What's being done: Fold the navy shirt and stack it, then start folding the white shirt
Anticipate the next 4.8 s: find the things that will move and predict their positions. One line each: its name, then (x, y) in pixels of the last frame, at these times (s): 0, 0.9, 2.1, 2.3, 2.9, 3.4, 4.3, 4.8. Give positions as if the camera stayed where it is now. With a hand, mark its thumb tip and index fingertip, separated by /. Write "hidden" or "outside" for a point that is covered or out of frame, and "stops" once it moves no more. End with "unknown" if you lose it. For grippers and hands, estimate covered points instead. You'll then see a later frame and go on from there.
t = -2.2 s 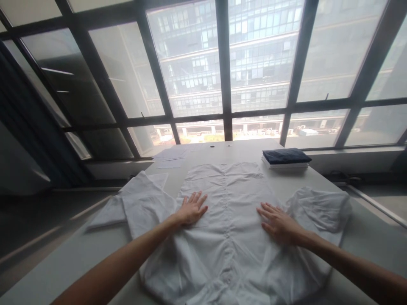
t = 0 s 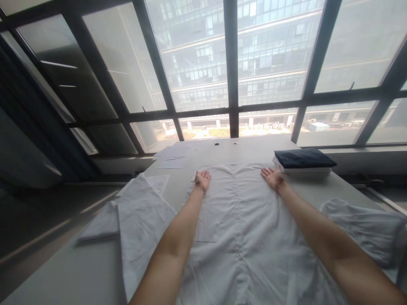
white long-sleeved shirt: (239, 241) (239, 241) (239, 241) (239, 241) (239, 241) (239, 241) (240, 241) (243, 256)
left hand: (198, 171)/(202, 168) (203, 159)/(208, 158) (218, 179)/(216, 174) (219, 178)/(218, 172) (239, 218)/(240, 204) (239, 217)/(241, 204) (238, 215)/(240, 203) (250, 214)/(259, 212)
right hand: (276, 166)/(262, 164) (259, 160)/(249, 159) (254, 177)/(256, 172) (256, 174)/(256, 168) (254, 206)/(251, 195) (258, 209)/(254, 198) (359, 234)/(366, 240) (301, 211)/(301, 214)

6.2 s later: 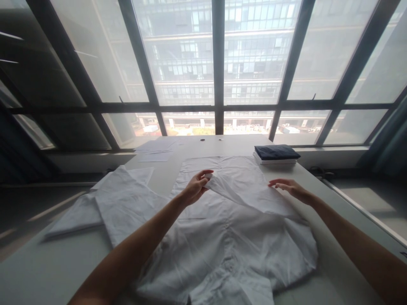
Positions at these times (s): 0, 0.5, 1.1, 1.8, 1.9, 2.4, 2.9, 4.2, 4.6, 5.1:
right hand: (275, 184)/(270, 185) (267, 179)/(261, 185) (266, 185)/(268, 195) (270, 194)/(273, 197) (270, 194)/(273, 197) (274, 195)/(275, 197) (273, 196)/(265, 192) (254, 191)/(241, 192) (288, 179)/(276, 176) (231, 201)/(227, 188)

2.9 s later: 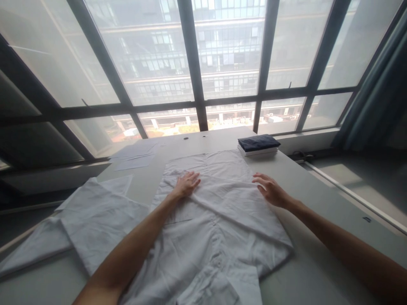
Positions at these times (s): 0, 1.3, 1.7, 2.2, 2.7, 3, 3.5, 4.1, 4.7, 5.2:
left hand: (200, 181)/(200, 175) (202, 183)/(201, 174) (203, 183)/(201, 174) (202, 183)/(201, 174) (193, 178)/(187, 172) stops
right hand: (257, 188)/(250, 185) (238, 186)/(226, 189) (270, 169)/(260, 167) (217, 199)/(213, 186) (216, 202)/(212, 190) (217, 199)/(215, 188) (242, 179)/(233, 176) (262, 182)/(252, 204) (275, 169)/(258, 183) (255, 205)/(245, 191)

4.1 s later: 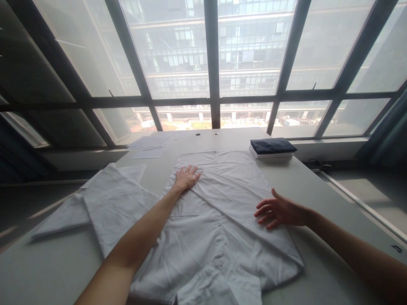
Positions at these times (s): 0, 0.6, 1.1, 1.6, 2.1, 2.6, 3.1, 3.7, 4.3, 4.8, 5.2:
right hand: (273, 188)/(260, 209) (289, 176)/(269, 187) (263, 210)/(254, 195) (261, 219)/(251, 201) unknown

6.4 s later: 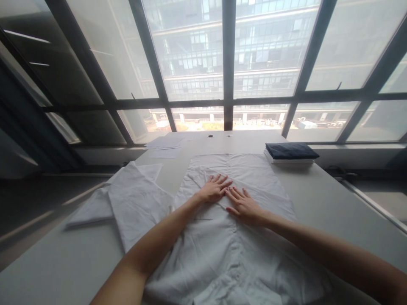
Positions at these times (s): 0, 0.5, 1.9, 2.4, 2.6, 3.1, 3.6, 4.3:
right hand: (226, 209)/(224, 191) (241, 201)/(237, 189) stops

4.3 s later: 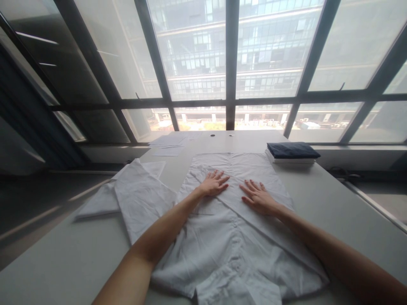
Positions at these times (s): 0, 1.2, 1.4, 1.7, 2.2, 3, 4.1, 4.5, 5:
left hand: (228, 185)/(229, 176) (215, 176)/(213, 169) stops
right hand: (242, 197)/(240, 186) (260, 199)/(255, 188) (262, 190)/(258, 182) (259, 174)/(253, 176) (275, 171)/(272, 171) (264, 177)/(259, 175) (262, 176)/(255, 179) (260, 180)/(254, 182) (247, 180)/(243, 181)

